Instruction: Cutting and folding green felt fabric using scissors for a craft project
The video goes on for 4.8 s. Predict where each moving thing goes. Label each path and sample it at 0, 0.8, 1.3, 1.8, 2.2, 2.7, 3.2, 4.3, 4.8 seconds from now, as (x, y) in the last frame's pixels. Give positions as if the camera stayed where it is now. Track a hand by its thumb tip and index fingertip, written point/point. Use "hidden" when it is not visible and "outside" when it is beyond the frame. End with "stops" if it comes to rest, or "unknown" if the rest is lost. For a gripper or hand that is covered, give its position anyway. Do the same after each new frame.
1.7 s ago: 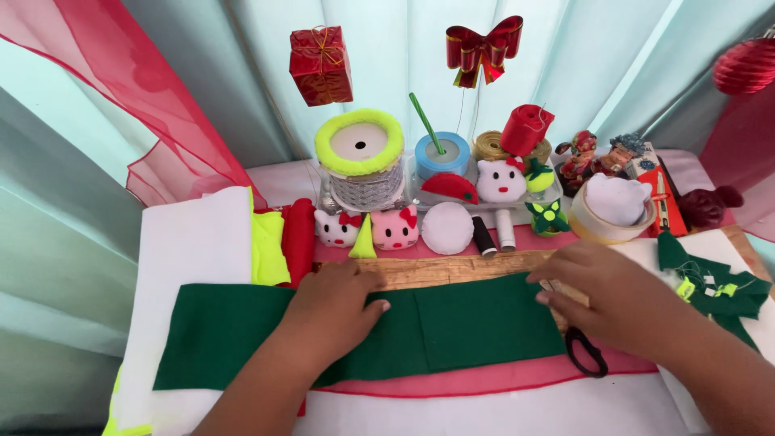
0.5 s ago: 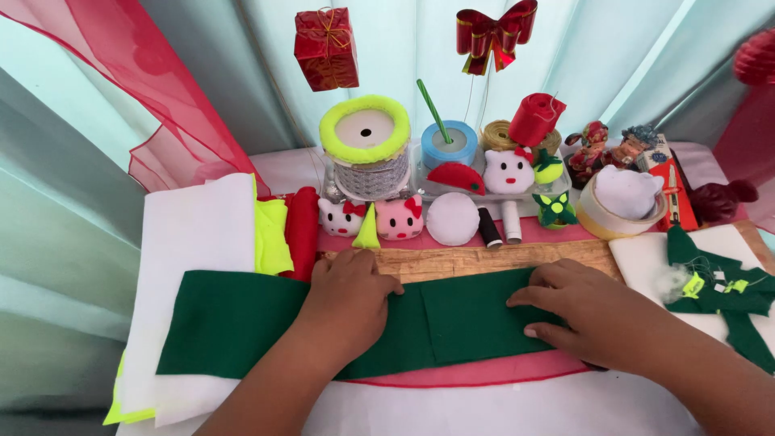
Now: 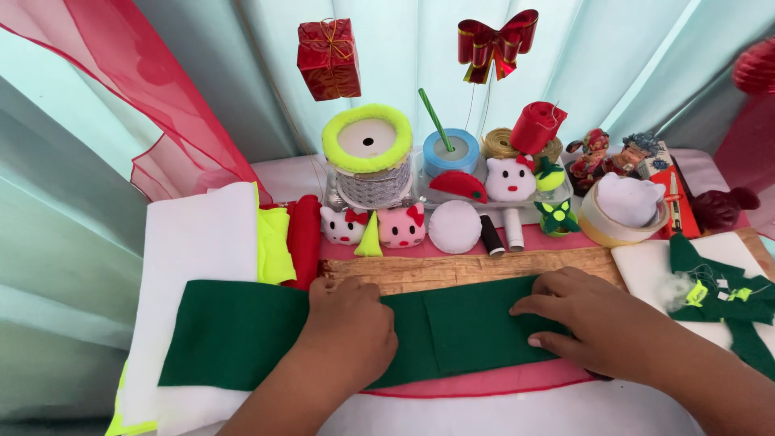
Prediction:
long green felt strip: (406, 335) (393, 336) (397, 336) (398, 338) (397, 339) (399, 338) (429, 330) (406, 343) (397, 346)
black-handled scissors: (594, 352) (594, 352) (594, 352) (594, 352) (594, 352) (594, 352) (594, 352) hidden outside
left hand: (390, 326)/(380, 335) (368, 300)/(378, 292) (384, 309)/(395, 293) (372, 304)/(381, 302) (373, 314)/(381, 304) (375, 313)/(380, 310) (405, 309)/(413, 308) (378, 341)/(412, 301) (376, 333)/(407, 324)
right hand: (532, 339)/(512, 314) (537, 295)/(521, 261) (532, 291)/(523, 247) (535, 303)/(528, 236) (536, 295)/(525, 234) (555, 293)/(535, 237) (618, 271)/(609, 214) unknown

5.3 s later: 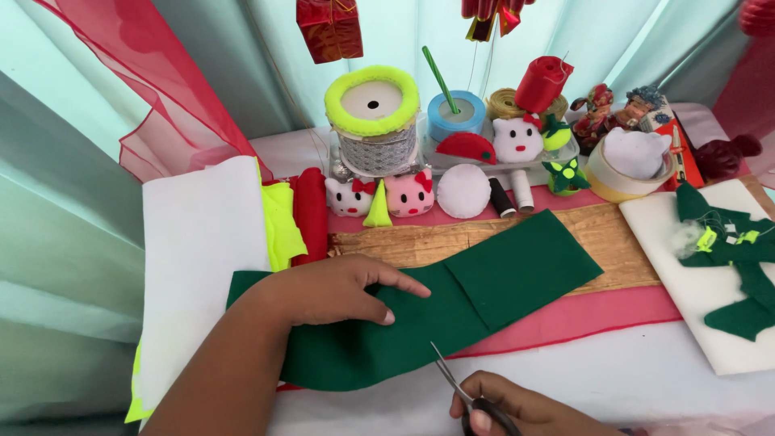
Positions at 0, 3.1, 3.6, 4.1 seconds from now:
long green felt strip: (418, 312) (417, 312) (411, 299) (409, 298)
black-handled scissors: (470, 401) hidden hidden (464, 384)
left hand: (389, 316)/(430, 292) (410, 322)/(447, 309) (410, 328)/(451, 272) (407, 329)/(449, 273)

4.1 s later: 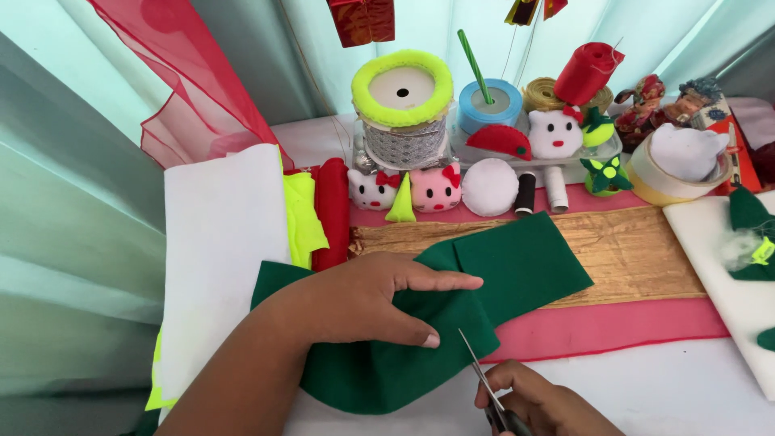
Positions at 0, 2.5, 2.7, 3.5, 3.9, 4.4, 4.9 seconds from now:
long green felt strip: (438, 306) (429, 301) (432, 302) (435, 300) (415, 297) stops
black-handled scissors: (494, 400) hidden hidden (534, 375) stops
left hand: (436, 340)/(481, 279) (415, 322)/(465, 268) (414, 320)/(468, 269) (422, 302)/(458, 271) (419, 238)/(432, 210) (350, 206)/(354, 188) (320, 201)/(317, 184)

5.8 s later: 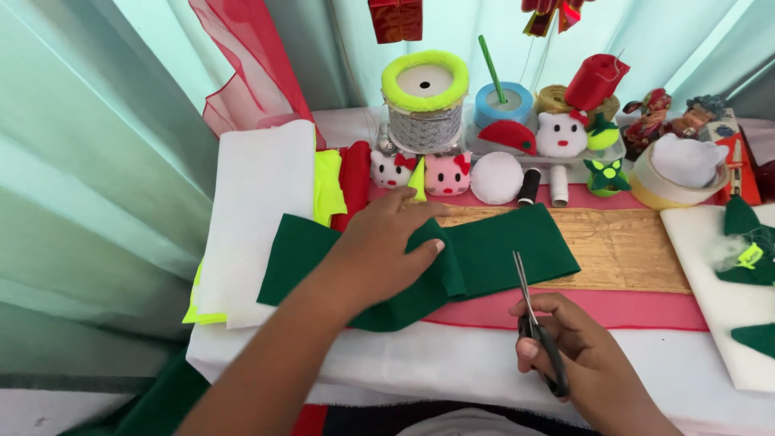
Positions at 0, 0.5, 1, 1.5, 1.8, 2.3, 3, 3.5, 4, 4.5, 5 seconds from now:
long green felt strip: (434, 266) (434, 291) (469, 247) (462, 227) (463, 227) (463, 216) (468, 215) (469, 218) stops
black-handled scissors: (533, 322) (553, 308) (614, 254) (586, 262) (582, 262) (582, 257) (580, 271) (578, 269) (573, 276) stops
left hand: (438, 244)/(449, 211) (451, 266)/(482, 269) (474, 206)/(483, 159) (495, 240)/(503, 236) (482, 238)/(502, 221) (497, 236)/(503, 201) (491, 233)/(506, 189) (494, 238)/(516, 195) (496, 249)/(523, 208) (495, 249)/(521, 205) (485, 244)/(518, 204)
right hand: (519, 342)/(513, 316) (543, 324)/(529, 299) (601, 293)/(573, 228) (578, 290)/(559, 260) (570, 287)/(552, 262) (571, 275)/(548, 260) (575, 288)/(550, 277) (576, 279)/(546, 281) (570, 290)/(550, 288) (572, 280)/(544, 275) (572, 287)/(548, 282)

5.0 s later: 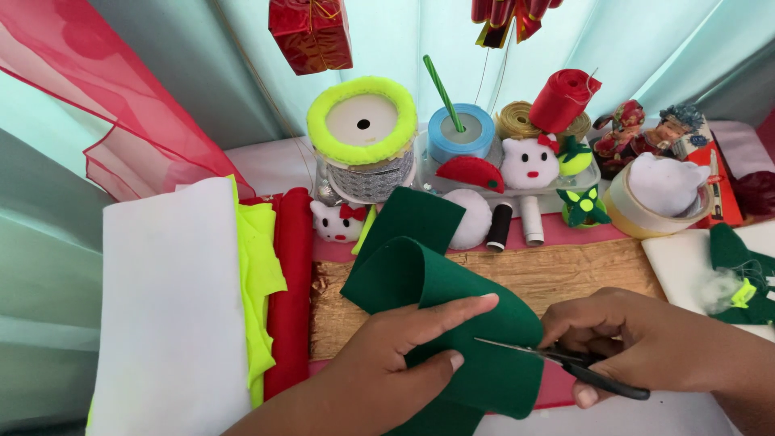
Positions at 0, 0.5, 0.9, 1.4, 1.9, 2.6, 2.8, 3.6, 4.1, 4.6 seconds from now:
long green felt strip: (436, 282) (433, 279) (438, 285) (441, 290) (441, 290) (440, 289) (439, 283) (446, 288) (449, 296) (450, 294)
black-handled scissors: (559, 358) (559, 359) (567, 366) (553, 373) (555, 370) (553, 368) (566, 367) (582, 369) (550, 383) (552, 382)
left hand: (457, 356)/(493, 295) (455, 355)/(490, 286) (470, 365)/(501, 298) (482, 376)/(516, 313) (478, 373)/(515, 308) (470, 370)/(515, 307) (463, 357)/(501, 302) (474, 376)/(499, 300) (484, 389)/(512, 316) (484, 389)/(512, 314)
right hand: (567, 387)/(534, 363) (568, 391)/(541, 364) (571, 395)/(542, 373) (560, 405)/(529, 377) (559, 404)/(530, 375) (558, 402)/(528, 377) (574, 398)/(544, 370) (587, 395)/(556, 376) (549, 410)/(533, 388) (549, 411)/(533, 388)

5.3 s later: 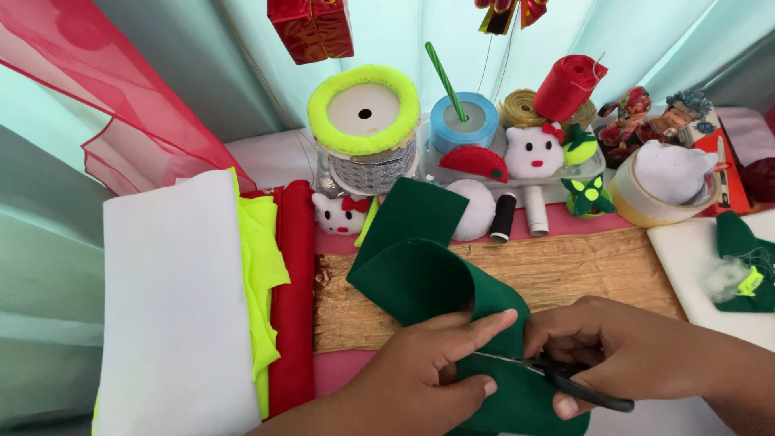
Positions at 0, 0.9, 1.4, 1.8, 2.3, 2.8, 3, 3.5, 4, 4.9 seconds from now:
long green felt strip: (454, 288) (436, 270) (430, 268) (432, 264) (474, 243) (476, 243) (477, 249) (477, 256) (473, 254) (472, 249)
black-handled scissors: (545, 371) (589, 314) (563, 293) stops
rectangular green felt offcut: hidden (497, 393) (495, 414) (501, 405) (479, 413) (473, 406) (482, 406) (297, 435) (106, 396) (118, 316)
left hand: (488, 381)/(516, 307) (475, 361)/(492, 285) (465, 382)/(494, 273) (470, 369)/(523, 330) (473, 407)/(501, 345) (454, 427)/(443, 334) (440, 414)/(442, 376) (267, 421)/(293, 307) (36, 370)/outside (81, 336)/(34, 234)
right hand: (549, 398)/(532, 376) (610, 327)/(572, 314) (570, 321)/(540, 257) (571, 308)/(518, 275) (623, 233)/(598, 209) (631, 238)/(591, 208) (629, 245)/(584, 214) (639, 259)/(586, 223) (631, 253)/(586, 221) (615, 243)/(579, 218)

